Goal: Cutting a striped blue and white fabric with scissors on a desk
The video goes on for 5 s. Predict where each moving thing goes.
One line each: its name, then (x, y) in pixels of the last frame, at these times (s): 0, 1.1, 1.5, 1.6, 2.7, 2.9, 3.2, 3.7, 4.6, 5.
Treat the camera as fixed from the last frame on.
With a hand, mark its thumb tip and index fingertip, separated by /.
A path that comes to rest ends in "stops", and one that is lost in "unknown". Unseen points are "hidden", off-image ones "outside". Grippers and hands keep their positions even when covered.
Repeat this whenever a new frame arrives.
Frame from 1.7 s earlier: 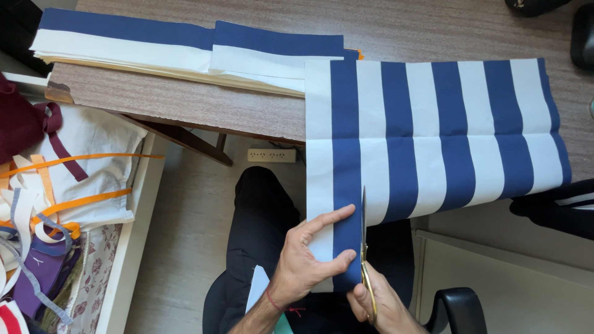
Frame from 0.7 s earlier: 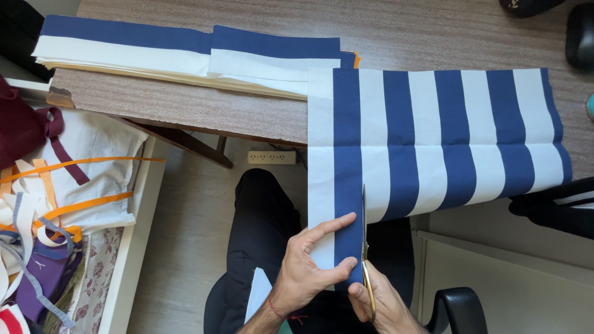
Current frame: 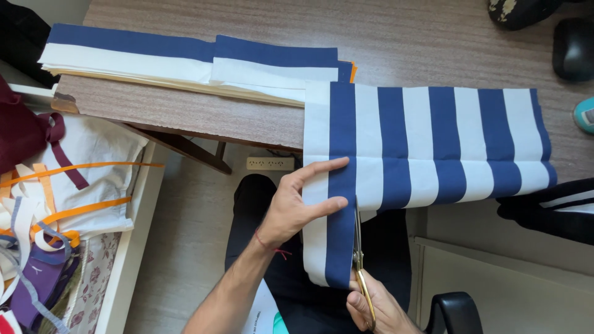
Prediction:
blue and white striped fabric sheet: (422, 153) (421, 161) (423, 161) (423, 161) (427, 165) (428, 164) (433, 170) stops
left hand: (345, 202)/(346, 163) (351, 219)/(348, 175) (349, 218)/(349, 175) (350, 219)/(349, 175) (354, 229)/(353, 185) (354, 231)/(353, 185) (358, 241)/(356, 195) (356, 242)/(354, 196) (360, 250)/(359, 204) (360, 251)/(357, 205)
right hand: (347, 290)/(327, 278) (349, 297)/(330, 275) (346, 297)/(329, 275) (348, 297)/(331, 280) (350, 298)/(331, 274) (351, 298)/(332, 280) (361, 296)/(331, 270) (352, 295)/(333, 268) (359, 291)/(335, 267) (356, 291)/(333, 267)

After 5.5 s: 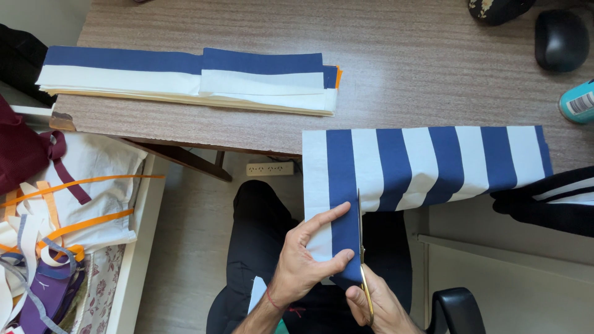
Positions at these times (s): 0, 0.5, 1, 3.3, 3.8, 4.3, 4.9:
gold-handled scissors: (362, 253) (363, 253) (362, 252) hidden (329, 166) (333, 162) (335, 158)
blue and white striped fabric sheet: (423, 170) (425, 172) (425, 171) (388, 64) (381, 66) (375, 63) (383, 67)
left hand: (352, 252)/(348, 207) (353, 262)/(350, 216) (353, 260)/(349, 214) (315, 80)/(312, 40) (311, 85)/(307, 44) (309, 83)/(307, 41) (315, 87)/(313, 43)

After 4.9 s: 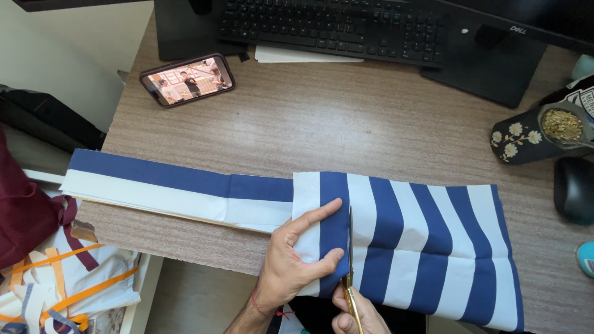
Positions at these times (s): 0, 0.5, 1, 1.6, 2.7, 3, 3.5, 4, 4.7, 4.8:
gold-handled scissors: (349, 276) (349, 276) (352, 270) (350, 267) (354, 258) (360, 233) stops
left hand: (340, 251)/(340, 203) (342, 253)/(340, 204) (344, 262)/(344, 214) (342, 262)/(342, 212) (346, 269)/(344, 218) (349, 248)/(345, 188) (353, 189)/(353, 167) (356, 196)/(357, 161) (357, 197)/(359, 158) (357, 196)/(359, 157)
right hand: (344, 317)/(344, 313) (343, 315)/(343, 313) (350, 311)/(319, 279) (341, 310)/(316, 279) (355, 303)/(322, 283) (364, 283)/(351, 276) (356, 279)/(348, 273) (358, 288)/(348, 276) (353, 284)/(349, 274) (353, 284)/(348, 273)

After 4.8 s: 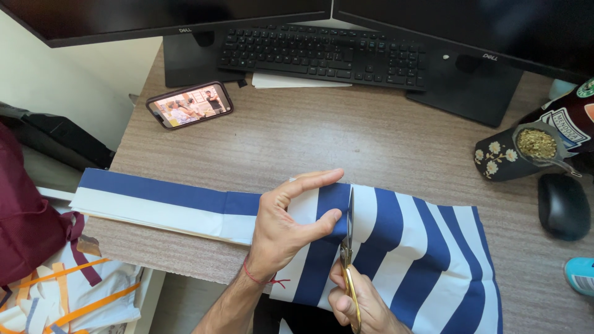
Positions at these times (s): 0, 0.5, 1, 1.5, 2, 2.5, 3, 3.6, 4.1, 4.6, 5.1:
gold-handled scissors: (347, 250) (347, 250) (347, 249) (348, 250) (349, 252) (349, 253) (349, 254) (375, 246) (384, 237) (383, 253) (311, 238)
blue and white striped fabric sheet: (397, 258) (397, 258) (397, 260) (398, 260) (398, 262) (399, 262) (399, 266) (439, 264) stops
single blue and white fabric strip: hidden hidden hidden hidden hidden hidden hidden (275, 261) (161, 150) (174, 187) (182, 183)
left hand: (338, 212)/(339, 175) (340, 211)/(337, 200) (342, 217)/(345, 194) (342, 216)/(345, 192) (343, 223)/(346, 199) (344, 225)/(347, 201) (344, 233)/(346, 209) (279, 239)/(271, 194) (33, 116)/outside (64, 183)/(7, 179) (67, 160)/(12, 152)
right hand: (340, 298)/(340, 289) (342, 297)/(339, 290) (341, 299)/(340, 289) (336, 294)/(341, 288) (343, 299)/(341, 288) (341, 297)/(341, 289) (338, 295)/(342, 289) (364, 293)/(367, 282) (370, 277)/(375, 273) (360, 303)/(369, 283) (284, 264)/(302, 231)

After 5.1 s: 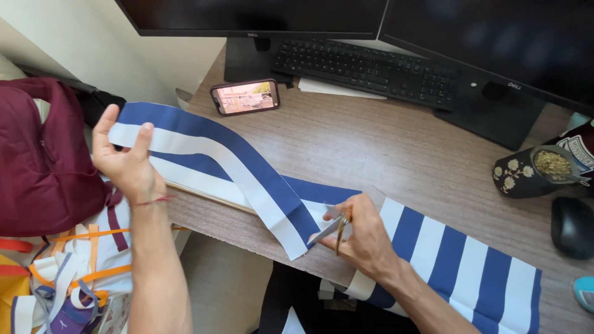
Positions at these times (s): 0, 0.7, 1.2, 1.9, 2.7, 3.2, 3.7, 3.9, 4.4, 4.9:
gold-handled scissors: (340, 221) (374, 206) (416, 178) (397, 179) (377, 189) (393, 182) (362, 202) (343, 216) stops
single blue and white fabric strip: (232, 160) (297, 150) (247, 111) (256, 191) (266, 192) (257, 193) (255, 192) (255, 192) (246, 189) (246, 189)
left hand: (150, 123)/(113, 109) (253, 89)/(204, 7) unknown
right hand: (313, 241)/(333, 214) (329, 253)/(356, 214) (359, 213)/(390, 199) (351, 202)/(381, 194) (343, 208)/(371, 194) (355, 208)/(387, 196) (334, 238)/(362, 203) (327, 249)/(350, 211) (329, 243)/(350, 214) (331, 242)/(350, 216)

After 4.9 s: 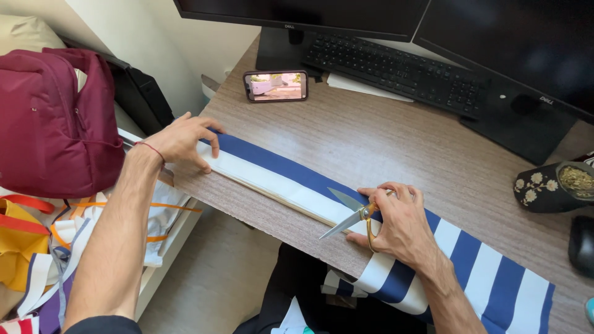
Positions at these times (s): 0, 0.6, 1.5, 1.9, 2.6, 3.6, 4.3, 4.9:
gold-handled scissors: (364, 212) (411, 198) (516, 236) (471, 293) (429, 237) (416, 258) (471, 309) outside
blue and white striped fabric sheet: (459, 274) (459, 274) (489, 298) (465, 278) (433, 244) (423, 225) (406, 176) (406, 176)
single blue and white fabric strip: (267, 174) (267, 174) (267, 174) (267, 174) (276, 127) stops
stack of fabric strips: (265, 180) (265, 180) (265, 180) (265, 180) (278, 132) (271, 132) stops
left hand: (209, 175)/(215, 159) (308, 208)/(296, 183) (407, 289)/(388, 286) (343, 236)/(352, 220) (347, 136)/(350, 128) (396, 157)/(390, 145) (346, 175)/(338, 167) (338, 289)/(346, 290)
right hand: (350, 235)/(371, 211) (362, 225)/(399, 198) (470, 258)/(470, 243) (433, 294)/(438, 270) (406, 254)/(412, 226) (391, 265)/(405, 237) (430, 325)/(437, 283) outside

